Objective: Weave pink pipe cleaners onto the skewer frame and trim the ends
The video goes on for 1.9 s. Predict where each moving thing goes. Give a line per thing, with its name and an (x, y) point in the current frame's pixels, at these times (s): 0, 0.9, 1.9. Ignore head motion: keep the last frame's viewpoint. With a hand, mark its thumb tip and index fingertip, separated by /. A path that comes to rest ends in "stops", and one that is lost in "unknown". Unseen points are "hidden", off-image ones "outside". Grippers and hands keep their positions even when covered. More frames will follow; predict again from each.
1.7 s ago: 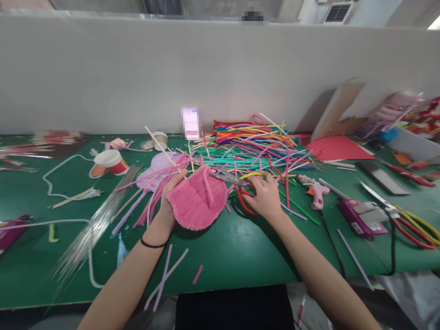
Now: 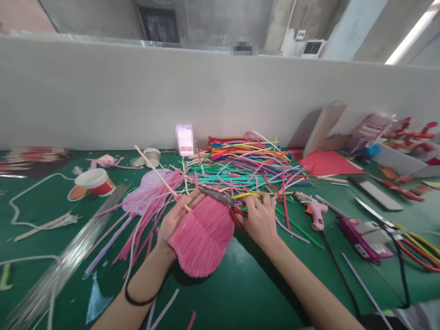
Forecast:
scissors with red and yellow handles: (234, 204) (240, 204) (246, 198)
left hand: (187, 198)/(199, 188) (150, 217)/(183, 200) (190, 237)/(208, 213)
right hand: (236, 210)/(242, 204) (240, 209)/(242, 200) (218, 237)/(217, 225)

